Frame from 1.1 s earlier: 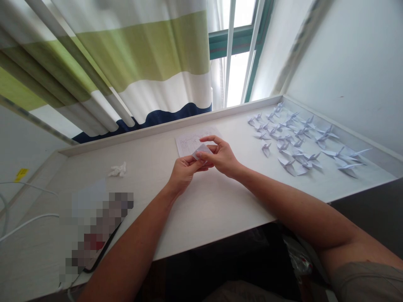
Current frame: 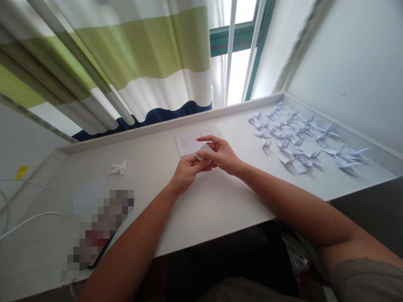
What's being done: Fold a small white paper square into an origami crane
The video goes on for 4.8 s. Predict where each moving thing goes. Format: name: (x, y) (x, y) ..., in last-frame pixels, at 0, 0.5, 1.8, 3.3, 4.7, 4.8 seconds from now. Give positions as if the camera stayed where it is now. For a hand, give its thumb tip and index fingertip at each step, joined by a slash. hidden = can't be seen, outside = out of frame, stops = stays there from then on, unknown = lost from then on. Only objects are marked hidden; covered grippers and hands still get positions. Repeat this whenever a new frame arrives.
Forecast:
small folded white paper: (203, 153) (202, 153) (201, 154) (197, 157) (198, 153) (200, 153)
left hand: (212, 159)/(212, 160) (212, 159)/(212, 159) (211, 163)/(211, 167) (198, 150)/(196, 155) (208, 160)/(205, 156) (208, 160)/(206, 157)
right hand: (196, 154)/(196, 142) (196, 151)/(201, 158) (197, 160)/(204, 162) (198, 156)/(199, 155) (198, 151)/(204, 153) (198, 151)/(205, 153)

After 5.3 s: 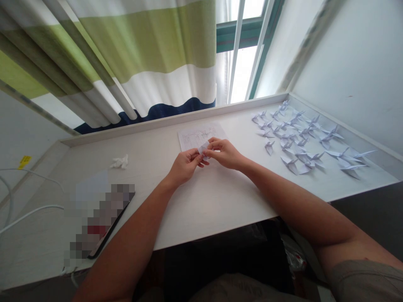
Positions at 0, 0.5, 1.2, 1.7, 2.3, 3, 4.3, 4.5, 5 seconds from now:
left hand: (209, 154)/(208, 156) (211, 159)/(209, 157) (211, 158)/(208, 157) (204, 148)/(211, 157) (214, 161)/(214, 162) (208, 151)/(210, 157) (211, 155)/(210, 154) stops
right hand: (200, 152)/(205, 158) (199, 151)/(207, 157) (201, 150)/(205, 151) (201, 149)/(205, 141) (200, 150)/(203, 141) (201, 150)/(203, 143) (202, 149)/(204, 149) stops

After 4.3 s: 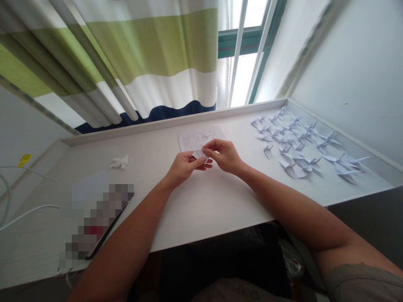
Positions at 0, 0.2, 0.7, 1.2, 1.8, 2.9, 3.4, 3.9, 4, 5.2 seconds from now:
small folded white paper: (200, 156) (200, 155) (201, 153) (201, 151) (199, 153) (200, 155) (200, 155) (201, 155) (202, 149) (196, 143)
left hand: (210, 158)/(209, 156) (211, 159)/(210, 156) (211, 158)/(209, 157) (208, 157)/(207, 158) (207, 157)/(207, 158) (209, 160)/(208, 161) (210, 160)/(210, 159) (210, 159)/(208, 160) (207, 155)/(204, 156) (198, 149)/(193, 150)
right hand: (201, 151)/(204, 151) (202, 150)/(204, 151) (204, 149)/(204, 149) (205, 145)/(203, 143) (201, 149)/(204, 156) (202, 150)/(206, 161) (202, 148)/(207, 161) (201, 153)/(210, 158) (203, 149)/(208, 152) (205, 152)/(196, 150)

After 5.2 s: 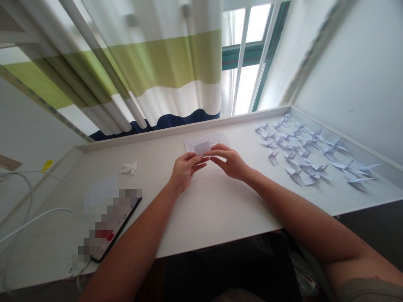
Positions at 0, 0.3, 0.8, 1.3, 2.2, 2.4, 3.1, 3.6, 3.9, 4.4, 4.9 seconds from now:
small folded white paper: (202, 149) (205, 153) (207, 154) (209, 161) (210, 155) (210, 155) (207, 160) (209, 163) (213, 162) (212, 164) (215, 162)
left hand: (205, 155)/(199, 157) (209, 160)/(203, 162) (211, 160)/(207, 164) (210, 157)/(211, 162) (208, 155)/(211, 157) (211, 157)/(210, 156) (211, 157)/(207, 159) (217, 163)/(211, 164) (217, 164)/(215, 168) (218, 164)/(215, 167) (218, 164)/(217, 170)
right hand: (211, 158)/(203, 156) (208, 158)/(210, 149) (208, 156)/(208, 153) (207, 155)/(207, 153) (209, 155)/(210, 153) (208, 157)/(210, 150) (207, 157)/(209, 158) stops

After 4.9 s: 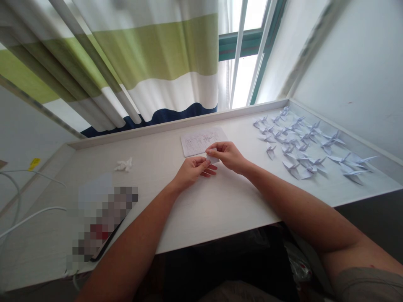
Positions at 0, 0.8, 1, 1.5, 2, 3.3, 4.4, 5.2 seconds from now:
small folded white paper: (212, 157) (212, 156) (213, 156) (212, 158) (207, 155) (206, 152) (205, 151) (207, 157)
left hand: (215, 160)/(214, 166) (214, 159)/(215, 164) (214, 160)/(216, 163) (214, 158)/(213, 164) (209, 155)/(207, 158) (212, 155)/(213, 160) (213, 154)/(216, 159) (207, 154)/(204, 153)
right hand: (205, 151)/(207, 155) (206, 152)/(207, 156) (207, 152)/(208, 155) (206, 152)/(208, 156) (209, 149)/(203, 142) (203, 153)/(209, 153) (202, 153)/(207, 154) (202, 154)/(206, 156)

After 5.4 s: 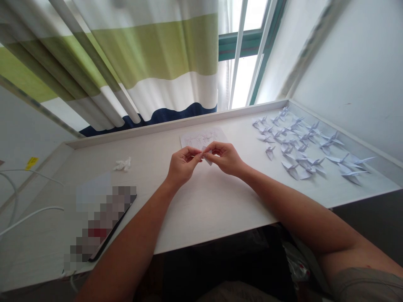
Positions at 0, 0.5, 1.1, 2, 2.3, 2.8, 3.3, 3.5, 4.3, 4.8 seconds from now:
small folded white paper: (207, 157) (203, 153) (203, 156) (203, 155) (203, 154) (204, 154) (204, 154) (203, 153) (202, 154) (203, 149)
left hand: (206, 154)/(201, 154) (203, 151)/(196, 148) (207, 153)/(205, 157) (209, 153)/(205, 155) (210, 154)/(204, 154) (214, 158)/(203, 151) (215, 158)/(206, 152) (214, 158)/(205, 152) (205, 151)/(202, 153) (204, 150)/(201, 149)
right hand: (201, 155)/(205, 156) (203, 153)/(204, 150) (202, 153)/(205, 153) (203, 152)/(205, 152) (203, 151)/(206, 152) (206, 151)/(207, 153) (206, 152)/(207, 153) (205, 152)/(207, 146) (203, 150)/(204, 156) (205, 149)/(202, 150)

